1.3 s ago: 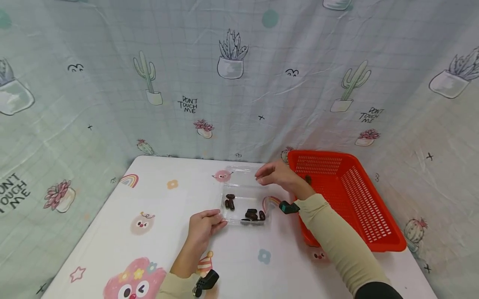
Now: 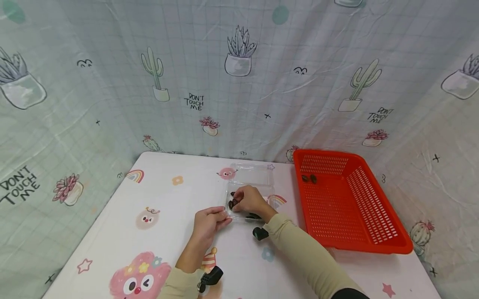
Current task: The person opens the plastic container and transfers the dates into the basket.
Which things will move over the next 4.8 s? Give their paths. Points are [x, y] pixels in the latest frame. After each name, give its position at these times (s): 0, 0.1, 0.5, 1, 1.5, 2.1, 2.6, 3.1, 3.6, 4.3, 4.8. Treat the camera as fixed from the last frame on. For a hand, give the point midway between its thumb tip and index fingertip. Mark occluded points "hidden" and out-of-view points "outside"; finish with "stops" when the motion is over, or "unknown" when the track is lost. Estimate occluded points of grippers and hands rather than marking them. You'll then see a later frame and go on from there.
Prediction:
dark brown date: [234, 203] [234, 202] [235, 200] [236, 192] [249, 178] [271, 169] [288, 167] [304, 166] [316, 167] [323, 170] [324, 171]
right hand: [232, 206] [231, 206] [233, 205] [235, 194] [246, 181] [269, 170] [288, 166] [302, 165] [314, 167] [321, 170] [324, 170]

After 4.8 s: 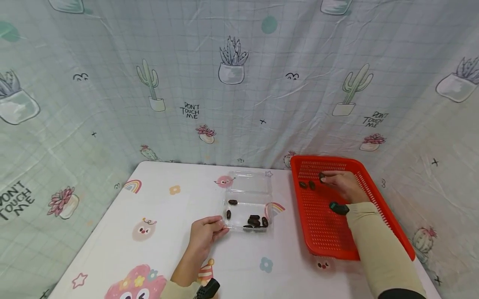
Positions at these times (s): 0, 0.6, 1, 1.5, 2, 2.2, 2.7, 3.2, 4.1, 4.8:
dark brown date: [322, 176] [325, 180] [324, 184] [320, 186] stops
right hand: [321, 175] [326, 179] [324, 183] [321, 186] [324, 183] [321, 177] [309, 172] [290, 173] [254, 199] [247, 217]

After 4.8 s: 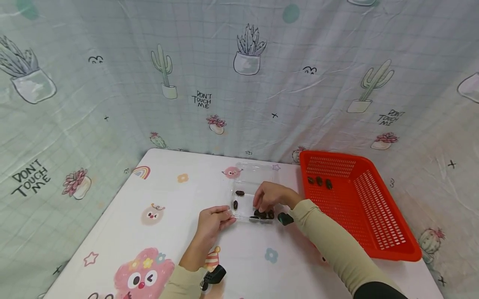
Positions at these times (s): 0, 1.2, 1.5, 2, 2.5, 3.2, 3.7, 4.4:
dark brown date: [257, 213] [258, 204] [266, 195] [281, 183] [300, 173] [324, 168] [333, 168] [342, 167]
right hand: [255, 210] [257, 205] [265, 193] [280, 182] [300, 172] [322, 166] [331, 164] [341, 164]

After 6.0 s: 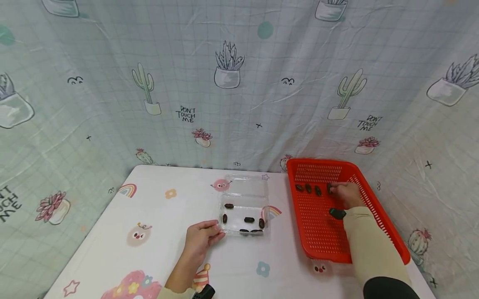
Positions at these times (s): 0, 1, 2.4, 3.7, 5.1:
dark brown date: [225, 218] [225, 218] [225, 218] [223, 220] [243, 195]
right hand: [332, 188] [320, 174] [233, 199] [220, 219] [241, 193]

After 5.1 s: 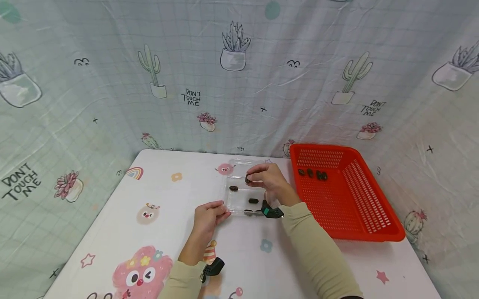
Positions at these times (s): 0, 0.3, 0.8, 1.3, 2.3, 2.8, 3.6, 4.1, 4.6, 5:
dark brown date: [248, 178] [261, 172] [280, 163] [301, 160] [330, 157] [337, 157] [339, 161] [338, 165] [336, 168] [336, 172]
right hand: [246, 176] [259, 169] [278, 159] [300, 157] [328, 154] [334, 154] [335, 157] [337, 162] [337, 167] [336, 169]

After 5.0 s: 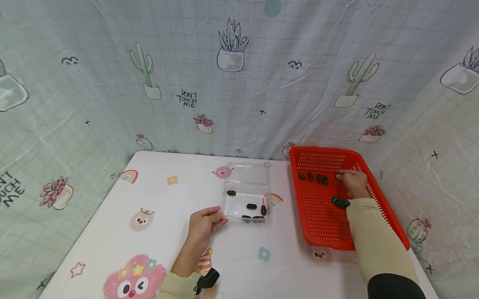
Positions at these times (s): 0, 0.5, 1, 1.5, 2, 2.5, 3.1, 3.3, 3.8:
right hand: [338, 174] [333, 178] [336, 180] [324, 168] [296, 159] [262, 174] [241, 206] [242, 212] [245, 216]

